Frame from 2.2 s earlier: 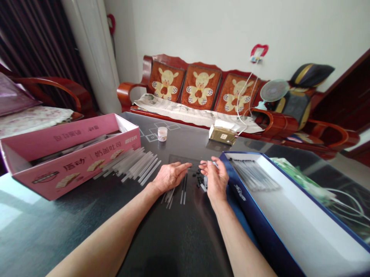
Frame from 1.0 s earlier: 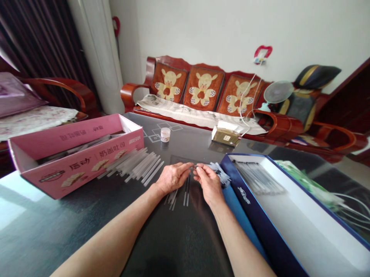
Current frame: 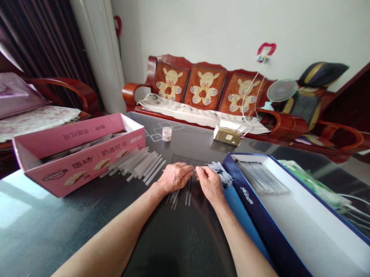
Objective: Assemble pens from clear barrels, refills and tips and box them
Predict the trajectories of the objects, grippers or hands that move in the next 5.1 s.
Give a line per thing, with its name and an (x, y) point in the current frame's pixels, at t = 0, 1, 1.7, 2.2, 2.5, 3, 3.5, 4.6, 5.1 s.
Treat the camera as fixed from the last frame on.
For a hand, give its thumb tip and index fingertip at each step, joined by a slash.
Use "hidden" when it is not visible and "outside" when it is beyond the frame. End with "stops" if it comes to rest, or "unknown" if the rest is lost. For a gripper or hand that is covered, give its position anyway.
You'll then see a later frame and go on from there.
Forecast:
clear pen barrel: (180, 171) (180, 169) (189, 159) (186, 165) (180, 157) (183, 161) (185, 163) (187, 167) (186, 170)
small pen tip: (195, 171) (196, 172) (202, 167) hidden hidden hidden hidden hidden hidden
left hand: (192, 173)/(194, 170) (193, 174)/(194, 170) (185, 162)/(185, 163) (189, 164)/(189, 157) (182, 162)/(185, 155) (185, 164)/(185, 161) (187, 165)/(187, 163) (190, 170)/(192, 169) (190, 171)/(186, 175)
right hand: (198, 167)/(196, 172) (199, 169)/(196, 176) (202, 165)/(199, 170) (177, 178)/(176, 188) (203, 165)/(199, 168) (214, 172)/(210, 172) (209, 189)/(210, 192) (197, 166)/(199, 164) (195, 166)/(199, 167)

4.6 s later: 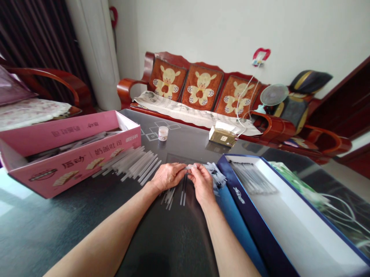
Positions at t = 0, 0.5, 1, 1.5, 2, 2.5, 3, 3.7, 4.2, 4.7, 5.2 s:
clear pen barrel: (183, 168) (182, 170) (182, 170) (184, 167) (202, 155) (252, 178) hidden hidden hidden hidden hidden
translucent pen cap: (190, 167) (189, 169) (189, 169) (192, 170) (216, 166) hidden hidden hidden hidden hidden hidden
left hand: (186, 171)/(187, 169) (186, 172)/(181, 175) (186, 171)/(181, 174) (185, 169)/(183, 164) (178, 161)/(177, 145) (175, 162)/(179, 151) (174, 161)/(178, 152) (174, 161)/(178, 154) (174, 162)/(178, 159) stops
right hand: (193, 167)/(195, 165) (191, 167)/(195, 167) (191, 167)/(194, 168) (188, 170)/(189, 169) (214, 166)/(212, 164) (267, 182)/(265, 181) (240, 174)/(236, 167) (234, 171)/(236, 166) (244, 161)/(240, 159) (197, 171)/(192, 166) (195, 172)/(190, 168)

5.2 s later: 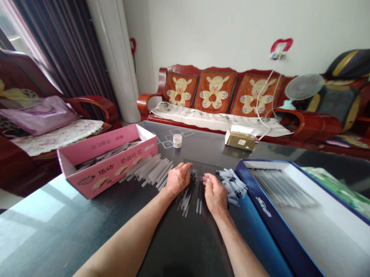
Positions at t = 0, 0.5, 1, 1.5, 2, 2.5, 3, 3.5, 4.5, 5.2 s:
clear pen barrel: hidden hidden (179, 167) (189, 165) (191, 161) stops
black ink refill: (201, 197) (201, 197) (201, 197) (201, 197) (201, 197) (201, 197) (199, 196) (200, 196) (202, 200) (196, 184)
left hand: (188, 169)/(192, 165) (173, 170)/(172, 170) (177, 168)/(176, 169) (188, 167)/(188, 159) (188, 165)/(190, 160) (185, 167)/(190, 160) (184, 168)/(190, 161) (184, 168)/(190, 161) (187, 166)/(190, 162) (190, 165)/(192, 159)
right hand: (209, 179)/(204, 175) (212, 177)/(207, 173) (212, 177)/(207, 173) (212, 179)/(209, 174) (212, 184)/(207, 182) (200, 206)/(203, 211) (198, 205)/(201, 211) (204, 207)/(201, 211) (207, 213)/(201, 217) (198, 197)/(196, 200)

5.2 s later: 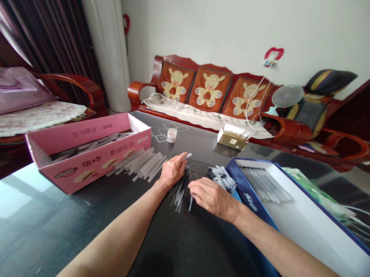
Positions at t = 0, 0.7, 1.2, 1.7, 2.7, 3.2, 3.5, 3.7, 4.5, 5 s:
clear pen barrel: (186, 158) (187, 162) (186, 165) (187, 162) (186, 165) (187, 166) (185, 166) (182, 165) (181, 166) (184, 158)
black ink refill: (190, 180) (212, 159) (200, 162) hidden hidden hidden hidden hidden hidden hidden
left hand: (185, 161)/(187, 154) (190, 165)/(194, 158) (193, 167)/(194, 163) (189, 165)/(193, 159) (192, 167)/(193, 164) (191, 167)/(193, 165) (192, 167)/(192, 166) (193, 169)/(195, 167) (194, 169)/(195, 167) (183, 152)/(185, 158)
right hand: (194, 193)/(191, 196) (221, 158)/(228, 152) (212, 160)/(213, 157) (201, 186)/(201, 190) (196, 166)/(196, 162) (196, 166)/(194, 163) (196, 166)/(194, 164) (198, 165)/(195, 169) (197, 167)/(195, 170) (199, 163)/(195, 167)

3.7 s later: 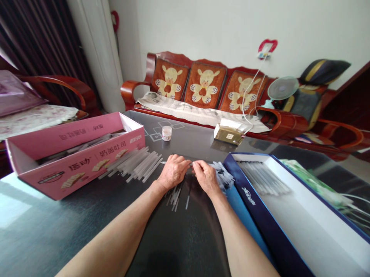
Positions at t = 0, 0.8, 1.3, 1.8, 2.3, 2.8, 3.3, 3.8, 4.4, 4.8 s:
clear pen barrel: (178, 163) (177, 164) (179, 155) (169, 148) (184, 160) (184, 162) (186, 164) stops
left hand: (189, 166)/(191, 164) (190, 166)/(191, 164) (177, 150)/(180, 156) (173, 150)/(174, 145) (185, 161)/(185, 158) (186, 163)/(186, 160) (189, 165)/(189, 163) stops
right hand: (194, 162)/(192, 166) (193, 164)/(191, 167) (195, 160)/(190, 165) (219, 154)/(211, 154) (210, 173)/(207, 173) (207, 184)/(205, 181) (202, 169)/(201, 168) (198, 168)/(196, 164) (208, 176)/(203, 174) (227, 195)/(220, 195)

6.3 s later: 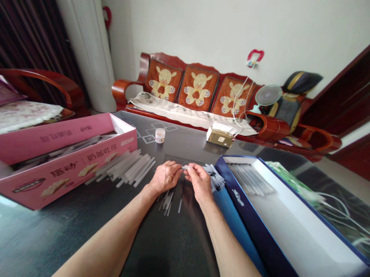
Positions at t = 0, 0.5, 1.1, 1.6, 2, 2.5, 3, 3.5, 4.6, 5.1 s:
clear pen barrel: (180, 168) (181, 169) (181, 170) (182, 171) (185, 171) (253, 173) hidden hidden hidden hidden
clear pen barrel: hidden hidden hidden hidden hidden hidden hidden hidden (151, 163) (166, 161)
translucent pen cap: (186, 168) (186, 169) (186, 170) (188, 172) (192, 173) hidden hidden hidden hidden hidden
left hand: (181, 169)/(182, 170) (182, 170)/(181, 173) (184, 171)/(176, 175) (186, 173)/(178, 176) (185, 172)/(183, 168) (174, 162)/(176, 152) (165, 158)/(167, 153) (170, 162)/(173, 159) (151, 169)/(149, 169) (170, 159)/(170, 155)
right hand: (188, 167)/(189, 164) (188, 167)/(189, 167) (188, 169)/(190, 168) (190, 171)/(190, 169) (187, 173)/(184, 172) (265, 177)/(262, 177) (260, 174)/(258, 173) (190, 187)/(184, 184) (194, 185)/(187, 183) (196, 187)/(187, 184)

